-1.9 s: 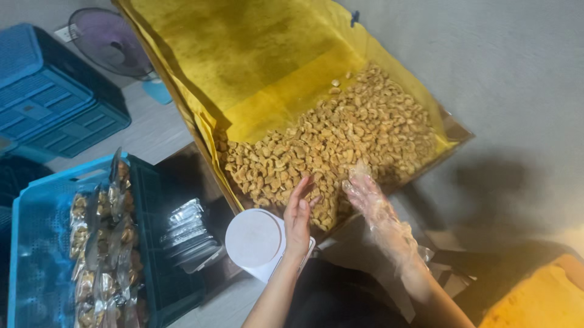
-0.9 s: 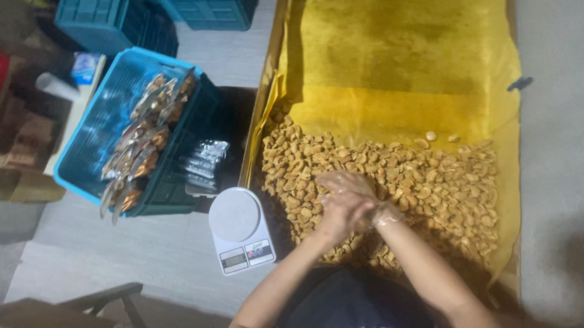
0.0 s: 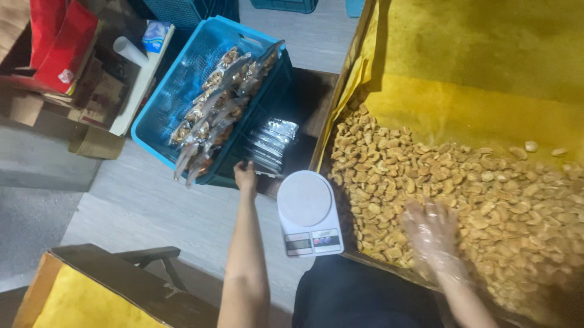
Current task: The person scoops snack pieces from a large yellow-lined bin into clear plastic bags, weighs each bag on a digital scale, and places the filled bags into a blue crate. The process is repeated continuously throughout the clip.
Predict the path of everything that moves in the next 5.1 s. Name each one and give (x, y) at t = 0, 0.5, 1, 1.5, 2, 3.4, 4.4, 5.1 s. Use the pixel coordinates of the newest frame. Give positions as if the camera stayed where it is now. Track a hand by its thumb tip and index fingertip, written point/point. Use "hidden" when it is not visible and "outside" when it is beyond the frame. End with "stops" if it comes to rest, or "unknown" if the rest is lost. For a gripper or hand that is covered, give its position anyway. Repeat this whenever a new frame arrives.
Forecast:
clear plastic pouch with silver back: hidden (264, 171) (259, 150) (411, 184) (430, 177) (441, 195) (431, 186) (468, 193)
left hand: (252, 158)/(243, 159) (260, 166)/(256, 169) (268, 165)/(271, 164) (407, 201)/(395, 199) (414, 198)/(420, 194) (384, 165)/(380, 163) (385, 156)/(383, 152) (422, 173)/(422, 166)
right hand: (405, 219)/(410, 201) (428, 232)/(438, 219) (427, 213)/(432, 198) (419, 202)/(408, 200) (428, 199)/(423, 202) (493, 220)/(483, 212) (470, 208)/(479, 210) (475, 207)/(467, 202)

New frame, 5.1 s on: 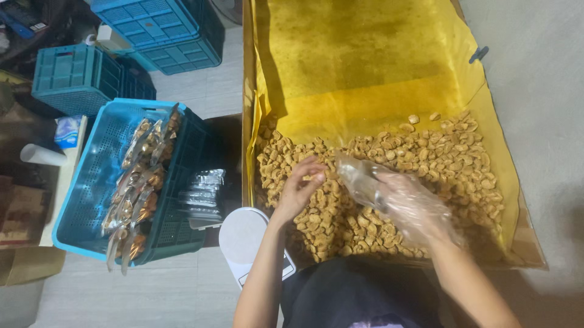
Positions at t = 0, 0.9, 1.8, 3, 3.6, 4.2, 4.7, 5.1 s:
clear plastic pouch with silver back: (363, 182) (309, 189) (339, 183) (362, 184) (320, 181) (325, 189) (351, 190) (351, 187)
handful of golden snack pieces: hidden hidden hidden hidden hidden (385, 211) (365, 176) (352, 184)
left hand: (324, 180)/(325, 172) (294, 204)/(302, 173) (333, 201)/(328, 168) (357, 195)/(355, 168) (307, 183)/(298, 157) (316, 210)/(312, 172) (356, 202)/(339, 169) (357, 201)/(344, 167)
right hand: (371, 192)/(368, 190) (371, 215)/(372, 182) (371, 207)/(367, 191) (410, 139)/(397, 143) (371, 227)/(371, 209) (376, 214)/(374, 208) (388, 153)/(381, 139) (384, 142)/(374, 125)

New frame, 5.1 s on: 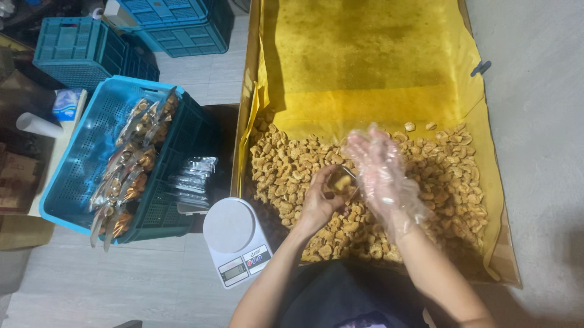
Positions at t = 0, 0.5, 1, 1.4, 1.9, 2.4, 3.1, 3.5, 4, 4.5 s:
clear plastic pouch with silver back: (341, 186) (325, 190) (321, 192) (345, 186) (343, 189) (326, 185) (213, 226) (205, 229) (194, 234) (194, 232)
handful of golden snack pieces: hidden hidden (375, 209) (384, 173) (346, 181) hidden hidden hidden hidden hidden
left hand: (346, 200)/(337, 166) (316, 193)/(325, 170) (310, 202)/(316, 175) (342, 197)/(342, 165) (337, 195)/(344, 171) (310, 201)/(323, 178) (188, 238)/(186, 215) (180, 234)/(173, 218) (186, 230)/(179, 218) (167, 240)/(163, 228)
right hand: (376, 143)/(369, 126) (392, 247)/(373, 226) (394, 235)/(372, 197) (389, 167)/(386, 149) (358, 164)/(358, 149) (392, 161)/(397, 152) (348, 208)/(345, 199) (338, 218)/(334, 210) (337, 217)/(336, 208) (322, 200)/(327, 196)

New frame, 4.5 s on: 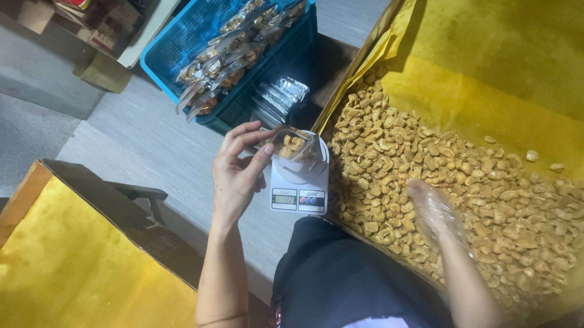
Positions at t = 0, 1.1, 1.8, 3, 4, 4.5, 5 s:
clear plastic pouch with silver back: (297, 153) (279, 153) (298, 151) (404, 108) (399, 108) (411, 115) (423, 109)
left hand: (271, 147)/(269, 133) (236, 155)/(235, 141) (293, 170)/(286, 148) (406, 89)/(395, 73) (402, 87)/(378, 73) (410, 105)/(389, 92) (414, 98)/(410, 92)
right hand: (408, 186)/(409, 185) (349, 109)/(349, 98) (399, 160)/(401, 156) (422, 161)/(414, 151) (414, 163)/(402, 150) (427, 165)/(420, 141) (430, 155)/(417, 146)

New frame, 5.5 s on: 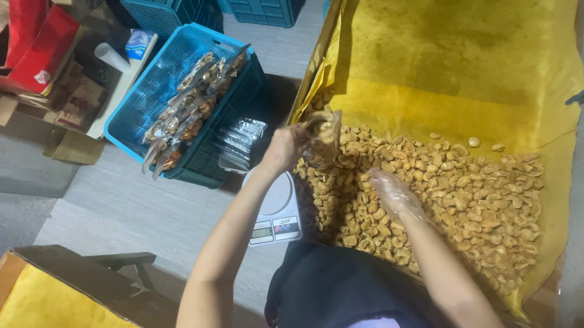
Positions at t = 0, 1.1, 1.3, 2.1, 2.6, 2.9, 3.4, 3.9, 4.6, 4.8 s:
clear plastic pouch with silver back: (320, 138) (327, 147) (335, 150) (360, 234) (353, 233) (355, 232) (340, 224) (204, 33) (233, 56) (225, 48)
left hand: (311, 140)/(310, 138) (322, 157)/(317, 150) (325, 145)/(323, 140) (354, 193)/(349, 195) (374, 184)/(368, 177) (354, 189)/(342, 186) (309, 193)/(310, 168) (185, 53)/(189, 15) (233, 50)/(230, 33) (228, 42)/(217, 30)
right hand: (373, 183)/(373, 175) (342, 130)/(343, 123) (352, 140)/(353, 121) (372, 189)/(370, 180) (372, 184)/(368, 179) (378, 188)/(374, 182) (351, 178)/(345, 174) (234, 14)/outside (245, 44)/(241, 36) (257, 38)/(246, 26)

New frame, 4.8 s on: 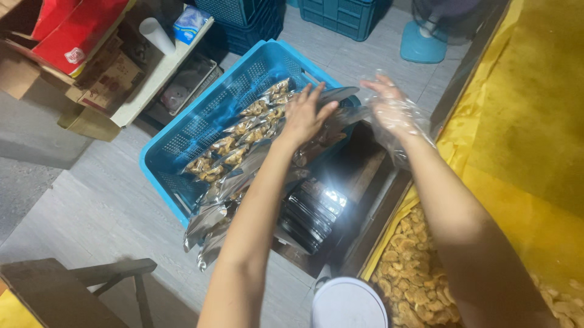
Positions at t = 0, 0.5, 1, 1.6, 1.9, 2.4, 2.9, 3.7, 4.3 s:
clear plastic pouch with silver back: (327, 105) (316, 118) stops
clear plastic pouch with silver back: hidden (302, 228) (292, 237) (290, 231) (289, 230) (298, 254) (480, 326) outside outside
left hand: (336, 103)/(323, 80) (300, 229)/(281, 222) (289, 236)/(291, 237) (291, 230)/(292, 228) (291, 229)/(283, 235) (297, 254)/(290, 243) outside outside outside
right hand: (372, 102)/(362, 82) (462, 274)/(456, 256) outside outside outside outside outside outside outside

